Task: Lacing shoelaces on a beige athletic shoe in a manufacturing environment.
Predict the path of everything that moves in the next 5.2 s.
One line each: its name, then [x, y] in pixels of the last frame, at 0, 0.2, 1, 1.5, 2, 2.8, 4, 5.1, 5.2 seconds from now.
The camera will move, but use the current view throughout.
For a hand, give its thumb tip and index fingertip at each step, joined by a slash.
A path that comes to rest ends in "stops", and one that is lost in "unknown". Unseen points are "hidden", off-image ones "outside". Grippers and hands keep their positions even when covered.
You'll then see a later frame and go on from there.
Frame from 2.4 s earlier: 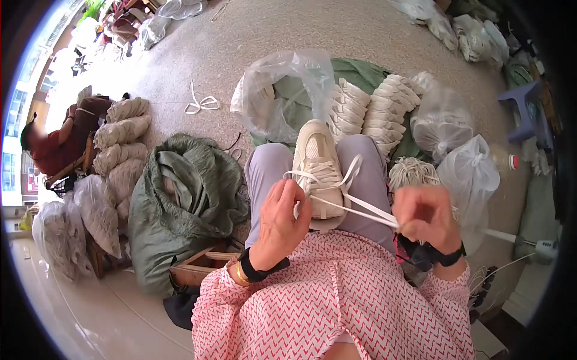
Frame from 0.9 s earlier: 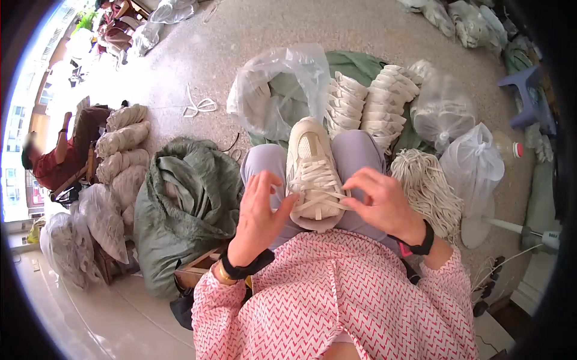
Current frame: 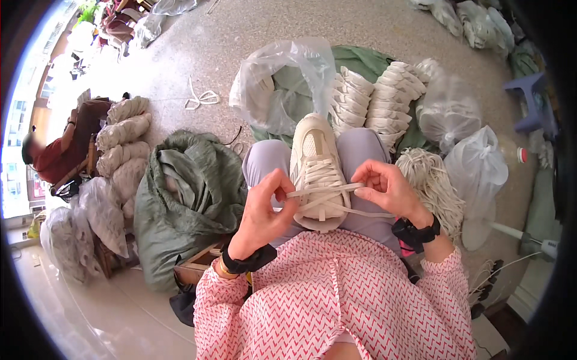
left hand: [291, 196]/[287, 191] [287, 195]/[289, 190] [286, 187]/[283, 187] [284, 191]/[281, 188] [294, 201]/[283, 196] [255, 214]/[253, 213] [295, 196]/[287, 197] [291, 199]/[289, 197] [290, 197]/[289, 195]
right hand: [356, 191]/[356, 183] [359, 189]/[361, 180] [368, 195]/[370, 191] [362, 194]/[365, 196] [366, 200]/[363, 192] [405, 188]/[403, 184] [376, 182]/[369, 178] [352, 192]/[357, 189] [353, 194]/[356, 191]

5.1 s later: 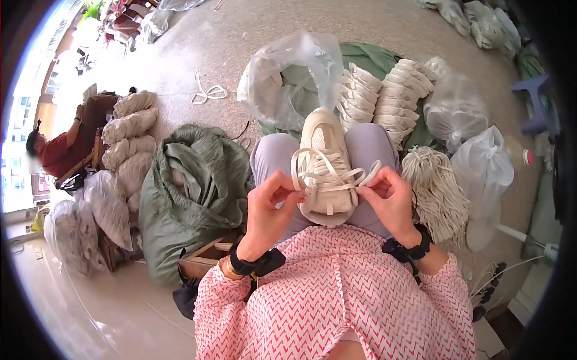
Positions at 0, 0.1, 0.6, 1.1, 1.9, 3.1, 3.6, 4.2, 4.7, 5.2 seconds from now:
laced beige shoe uppers, nested: [325, 166] [326, 166] [326, 165] [326, 166] [324, 164] [326, 165] [327, 166] [326, 166] [325, 168] [290, 165]
flat white shoelace: [326, 177] [326, 177] [329, 177] [330, 175] [324, 170] [331, 179] [331, 178] [330, 179] [327, 179] [274, 153]
left hand: [298, 193]/[297, 191] [298, 191]/[297, 189] [302, 194]/[300, 191] [306, 196]/[302, 194] [308, 201]/[301, 197] [312, 195]/[305, 193] [307, 189]/[302, 191] [311, 196]/[304, 196] [318, 220]/[308, 215] [295, 216]/[275, 208]
right hand: [359, 188]/[365, 184] [360, 190]/[364, 187] [358, 197]/[363, 187] [360, 201]/[358, 192] [325, 203]/[326, 195] [369, 187]/[370, 178] [370, 181]/[373, 176] [361, 197]/[368, 182] [355, 192]/[360, 188] [369, 170]/[371, 163]

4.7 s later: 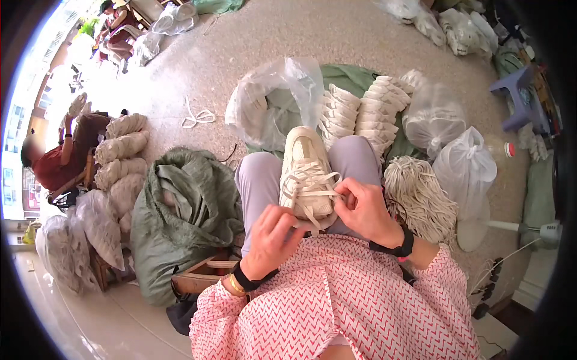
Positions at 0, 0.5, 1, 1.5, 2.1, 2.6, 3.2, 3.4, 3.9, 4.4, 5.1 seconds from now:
laced beige shoe uppers, nested: [307, 178] [276, 178] [311, 175] [263, 153] [274, 106] [274, 92] [282, 113] [278, 105] [293, 97] [297, 82] [303, 76]
flat white shoelace: [310, 189] [260, 166] [305, 179] [231, 140] hidden hidden [274, 123] [272, 114] hidden hidden hidden
left hand: [304, 227]/[294, 221] [282, 224]/[264, 217] [298, 230]/[306, 219] [251, 182]/[236, 168] [229, 130]/[243, 121] [247, 104]/[258, 111] [246, 130]/[227, 121] [244, 130]/[229, 125] [242, 129]/[239, 127] [242, 125]/[240, 124] [247, 129]/[244, 128]
right hand: [337, 198]/[342, 195] [348, 176]/[349, 169] [351, 184]/[350, 177] [346, 176]/[345, 170] [298, 166]/[288, 134] [305, 119]/[302, 107] [286, 118]/[289, 113] [282, 110]/[285, 106] [291, 93]/[294, 92] [299, 78]/[302, 78] [304, 79]/[308, 75]

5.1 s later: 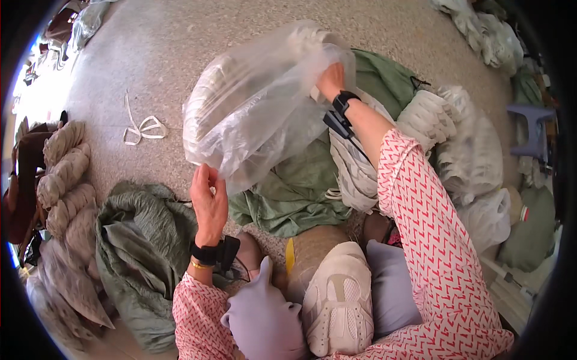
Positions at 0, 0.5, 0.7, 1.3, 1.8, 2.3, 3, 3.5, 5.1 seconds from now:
stack of beige shoe uppers: [368, 110] [368, 110] [368, 110] [368, 110] [367, 124] [365, 124] [386, 119] [362, 153] [329, 121]
left hand: [219, 176]/[214, 176] [214, 174]/[209, 177] [210, 172]/[206, 176] [221, 197]/[216, 201] [245, 206]/[238, 206] [258, 202]/[252, 201] [307, 189]/[300, 183] [340, 178]/[319, 146] [252, 73]/[265, 78]
right hand: [311, 67]/[315, 60] [321, 123]/[319, 108] [336, 123]/[335, 123] [365, 157]/[358, 143] [372, 138]/[384, 110] [360, 151]/[373, 127] [383, 135]/[397, 128] [393, 121]/[372, 122] [330, 137]/[341, 116]

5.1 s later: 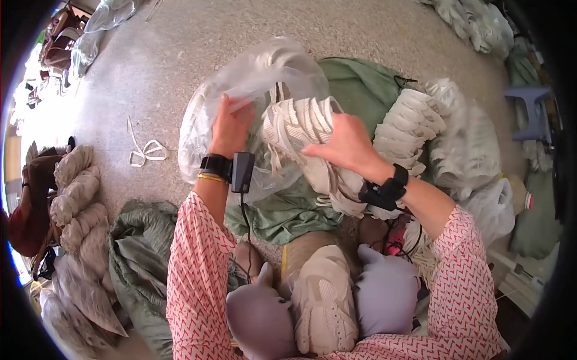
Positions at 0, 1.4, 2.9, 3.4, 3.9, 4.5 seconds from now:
clear plastic bag of shoe uppers: [250, 115] [249, 111] [260, 127] stops
stack of beige shoe uppers: [305, 133] [306, 105] [288, 106] [291, 111] stops
left hand: [234, 96]/[247, 99] [293, 139]/[282, 127] [321, 210]/[321, 204] [282, 198]/[274, 188] [277, 220]/[270, 211] [322, 327]/[310, 317]
right hand: [306, 149]/[317, 127] [301, 89]/[309, 88] [302, 106]/[318, 89] [341, 100]/[344, 96] [348, 150]/[344, 131] [360, 335]/[360, 308]

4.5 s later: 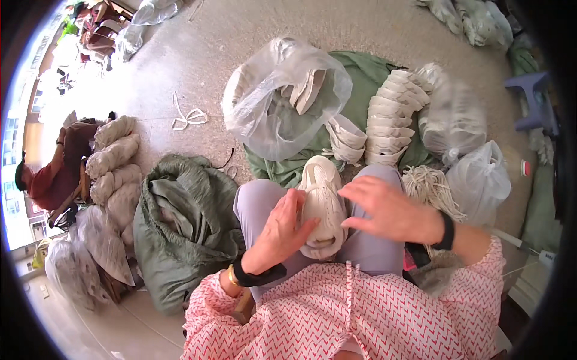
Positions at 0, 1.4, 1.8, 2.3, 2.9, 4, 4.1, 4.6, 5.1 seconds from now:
unlaced beige shoe uppers, nested: [322, 207] [327, 192] [328, 188] [329, 190] [335, 187] [324, 199] [324, 201] [324, 203] [318, 207]
left hand: [315, 219]/[305, 202] [325, 208]/[302, 193] [325, 207]/[305, 192] [325, 215]/[304, 196] [330, 225]/[311, 202] [318, 242]/[307, 231] [316, 241]/[306, 232] [317, 243]/[307, 228] [308, 241]/[304, 224]
right hand: [346, 220]/[343, 188] [353, 217]/[356, 200] [353, 212]/[356, 195] [356, 215]/[355, 201] [358, 229]/[352, 212] [357, 238]/[353, 223] [356, 239]/[353, 224] [356, 235]/[353, 224] [360, 246]/[358, 235]

